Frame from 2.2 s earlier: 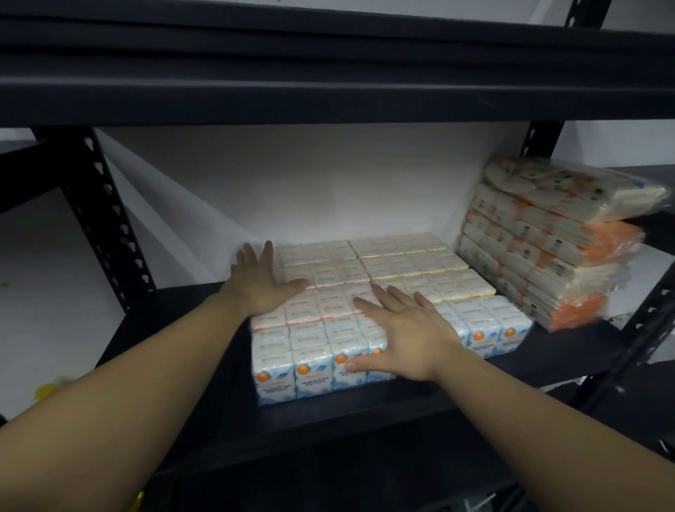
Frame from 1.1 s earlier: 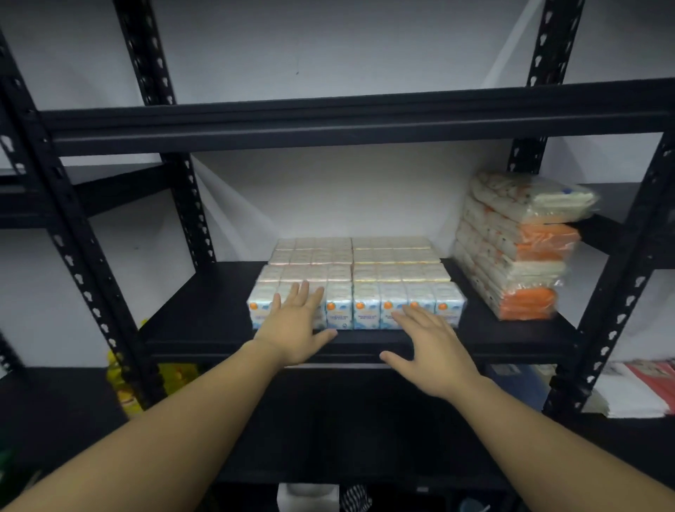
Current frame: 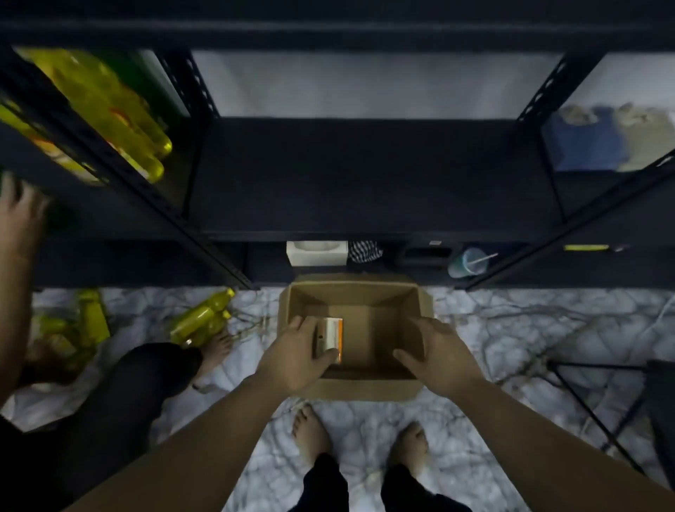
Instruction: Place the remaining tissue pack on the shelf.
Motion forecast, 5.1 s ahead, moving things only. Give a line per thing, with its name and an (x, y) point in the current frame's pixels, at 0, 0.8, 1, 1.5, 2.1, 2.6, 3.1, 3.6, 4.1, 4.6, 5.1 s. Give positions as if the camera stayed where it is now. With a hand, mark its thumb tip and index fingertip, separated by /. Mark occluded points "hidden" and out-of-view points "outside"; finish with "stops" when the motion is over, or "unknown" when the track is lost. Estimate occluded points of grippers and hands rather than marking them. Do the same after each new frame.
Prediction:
orange and white flat tissue pack: (331, 339) (332, 337) (333, 339) (340, 335) (343, 324) (373, 332) (333, 173) outside outside outside outside
left hand: (339, 350)/(320, 320) (346, 337)/(324, 325) (348, 332)/(326, 322) (352, 330)/(328, 314) (358, 320)/(334, 275) (396, 330)/(380, 274) (345, 134)/(327, 125) outside outside outside outside
right hand: (397, 352)/(412, 317) (381, 300)/(395, 273) (382, 299)/(395, 272) (382, 301)/(393, 274) (398, 304)/(400, 273) (415, 285)/(395, 211) (401, 85)/(423, 78) outside outside outside outside

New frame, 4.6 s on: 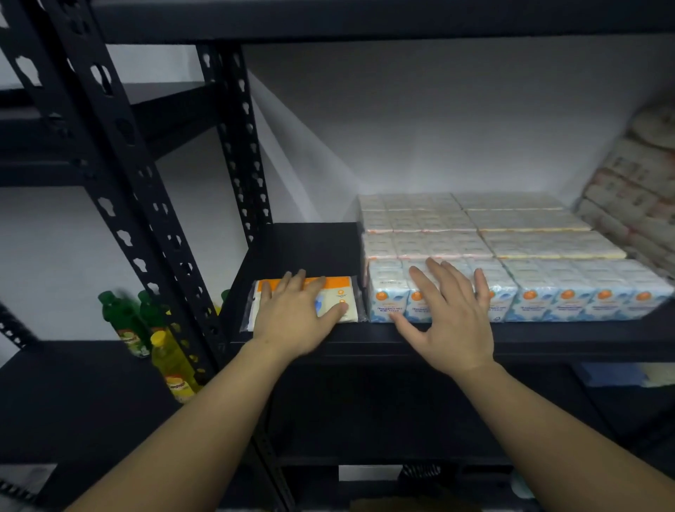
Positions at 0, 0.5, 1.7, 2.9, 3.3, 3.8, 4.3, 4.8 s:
orange and white flat tissue pack: (304, 302) (306, 253) (305, 235) stops
left hand: (342, 302)/(324, 274) (336, 253)/(321, 235) (388, 251)/(386, 242) (424, 258)/(399, 237) (421, 258)/(398, 235) (417, 257)/(394, 234) (415, 257)/(389, 236) (495, 294)/(469, 246)
right hand: (399, 311)/(416, 269) (401, 311)/(418, 270) (404, 314)/(415, 270) (533, 255)/(536, 240) (566, 251)/(584, 240) (563, 253)/(580, 241) (562, 252)/(580, 240) (539, 292)/(530, 247)

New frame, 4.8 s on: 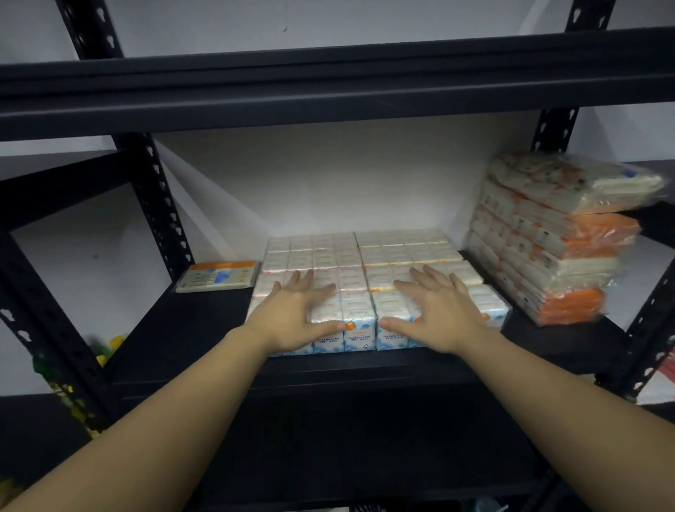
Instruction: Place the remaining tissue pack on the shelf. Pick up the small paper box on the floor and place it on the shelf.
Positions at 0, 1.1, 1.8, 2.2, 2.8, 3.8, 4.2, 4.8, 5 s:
left hand: (344, 323)/(336, 281) (353, 342)/(327, 282) outside outside outside outside outside outside outside
right hand: (381, 319)/(393, 279) (381, 342)/(391, 277) outside outside outside outside outside outside outside

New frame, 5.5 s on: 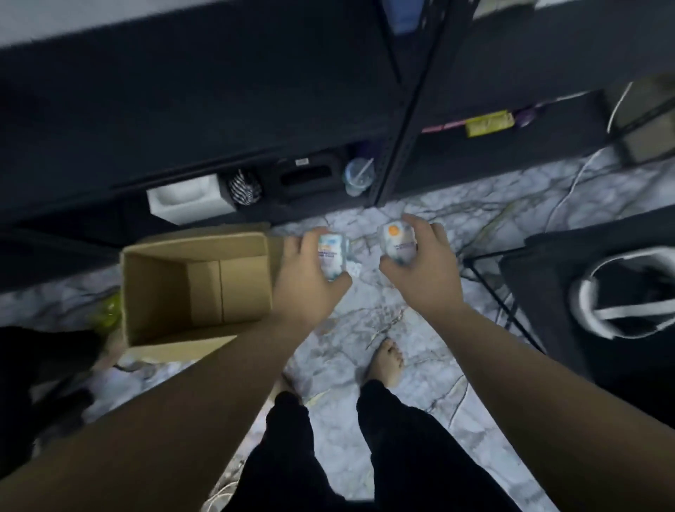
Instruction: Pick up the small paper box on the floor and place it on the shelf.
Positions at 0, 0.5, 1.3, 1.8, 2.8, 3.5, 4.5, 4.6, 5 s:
small blue and white tissue packet: (331, 255) (172, 186) hidden outside hidden outside outside outside outside
small blue and white tissue packet: (398, 241) (273, 146) hidden outside outside outside outside outside outside
left hand: (344, 276)/(326, 234) (210, 210)/(114, 123) unknown
right hand: (385, 258)/(404, 216) (258, 189)/(269, 80) unknown

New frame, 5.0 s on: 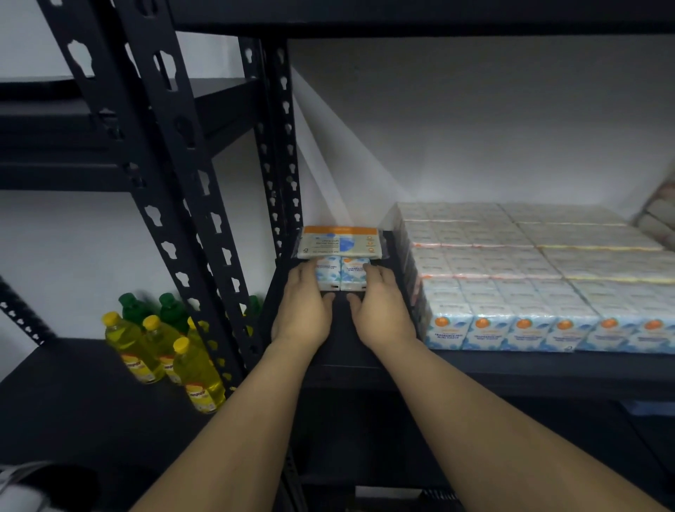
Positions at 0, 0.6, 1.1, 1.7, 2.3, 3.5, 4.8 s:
left hand: (328, 291)/(316, 257) (352, 398)/(332, 350) outside/(481, 492) outside outside outside outside
right hand: (352, 293)/(361, 267) (391, 402)/(388, 359) outside outside outside outside outside

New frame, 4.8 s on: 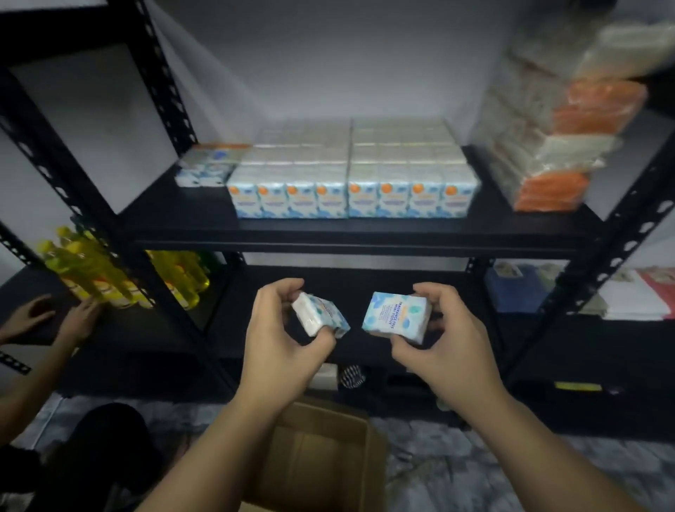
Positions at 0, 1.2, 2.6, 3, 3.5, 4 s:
small blue and white tissue packet: (320, 316) (95, 176) (128, 174) (135, 171) (134, 169) (128, 168)
small blue and white tissue packet: (398, 317) (182, 193) (192, 191) (195, 186) (194, 185) (190, 184)
left hand: (329, 330)/(304, 284) (161, 197)/(146, 191) (173, 198)/(169, 185) (176, 197)/(173, 180) (176, 198)/(173, 179) (173, 205)/(163, 178)
right hand: (394, 345)/(411, 295) (175, 205)/(187, 199) (190, 203)/(202, 187) (193, 199)/(206, 184) (193, 198)/(207, 182) (189, 204)/(204, 179)

